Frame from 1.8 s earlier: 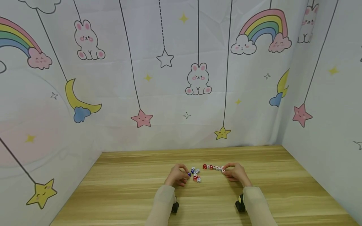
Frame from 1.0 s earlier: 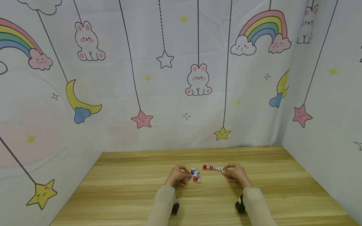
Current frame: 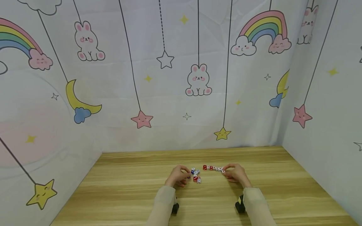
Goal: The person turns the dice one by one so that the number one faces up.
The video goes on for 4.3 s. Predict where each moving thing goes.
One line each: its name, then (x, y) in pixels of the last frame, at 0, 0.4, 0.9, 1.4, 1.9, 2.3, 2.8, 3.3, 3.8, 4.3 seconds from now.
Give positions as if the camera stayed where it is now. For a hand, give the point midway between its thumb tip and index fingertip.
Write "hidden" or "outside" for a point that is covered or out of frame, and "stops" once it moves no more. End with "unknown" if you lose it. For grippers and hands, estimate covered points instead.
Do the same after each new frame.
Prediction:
blue die: (189, 176) (189, 177) (189, 177) (190, 177) (189, 175) (189, 175) (189, 175) (189, 175) (188, 176) (194, 169)

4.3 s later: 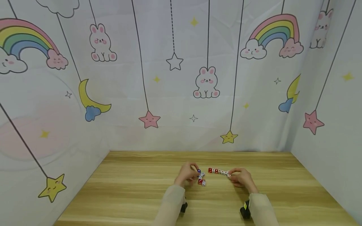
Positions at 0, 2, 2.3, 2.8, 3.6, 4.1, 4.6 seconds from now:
blue die: (199, 171) (226, 175) stops
left hand: (197, 171) (221, 179) (222, 179) (218, 172) (193, 165) (194, 167) (196, 167)

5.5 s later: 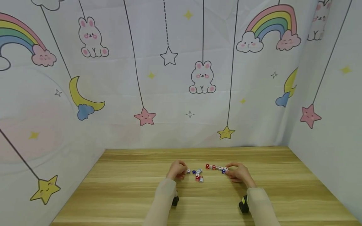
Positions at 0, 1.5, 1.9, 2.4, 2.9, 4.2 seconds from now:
white die: (188, 171) (190, 173) (189, 174) (189, 173) (194, 168) (219, 173)
left hand: (185, 167) (187, 170) (187, 170) (186, 171) (191, 168) (213, 172)

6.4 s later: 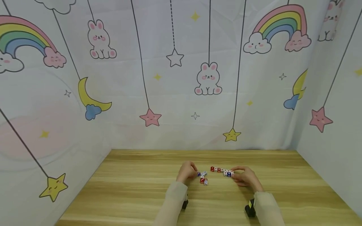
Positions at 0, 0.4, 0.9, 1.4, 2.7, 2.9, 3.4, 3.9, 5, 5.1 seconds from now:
blue die: (199, 174) (199, 174) (199, 173) (198, 172) (214, 170) (219, 172) (222, 174) stops
left hand: (193, 172) (194, 173) (194, 173) (193, 172) (209, 170) (214, 173) (216, 173) (216, 176) (201, 165) (198, 165)

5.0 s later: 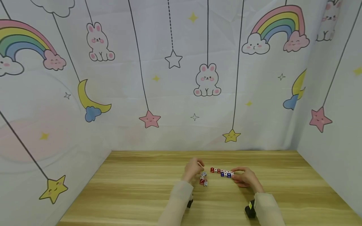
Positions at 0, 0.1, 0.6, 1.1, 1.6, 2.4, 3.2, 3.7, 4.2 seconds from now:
white die: (203, 175) (203, 175) (203, 175) (202, 175) (202, 176) (194, 176) (193, 175) (194, 176) hidden
left hand: (200, 166) (198, 166) (196, 170) (199, 173) (200, 175) (192, 172) stops

